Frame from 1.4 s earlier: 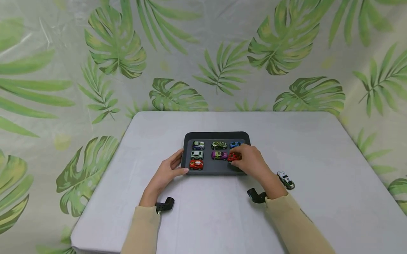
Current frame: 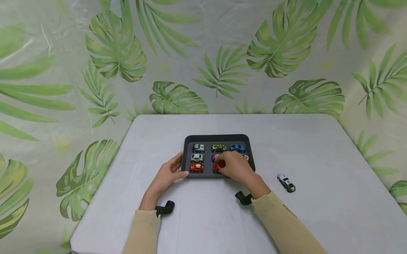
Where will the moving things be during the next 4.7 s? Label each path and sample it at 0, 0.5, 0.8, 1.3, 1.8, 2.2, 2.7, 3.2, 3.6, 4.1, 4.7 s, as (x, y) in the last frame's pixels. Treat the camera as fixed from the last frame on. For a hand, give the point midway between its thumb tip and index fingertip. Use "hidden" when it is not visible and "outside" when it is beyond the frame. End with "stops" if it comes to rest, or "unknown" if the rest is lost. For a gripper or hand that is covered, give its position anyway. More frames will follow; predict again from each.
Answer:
right hand: (220, 166) (220, 167) (220, 167) (229, 161) (245, 159) (257, 159) (270, 162) (279, 168) (281, 172) (282, 178) (284, 179)

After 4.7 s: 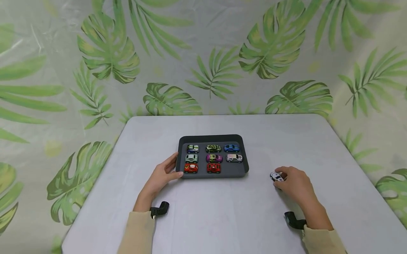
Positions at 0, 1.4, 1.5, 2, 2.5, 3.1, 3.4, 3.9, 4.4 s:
black and white toy police car: (279, 178) (268, 165) (267, 164) (257, 155) (242, 156) (235, 160) (235, 162) (234, 165) (233, 167)
right hand: (277, 177) (268, 165) (267, 164) (257, 156) (242, 156) (236, 161) (236, 163) stops

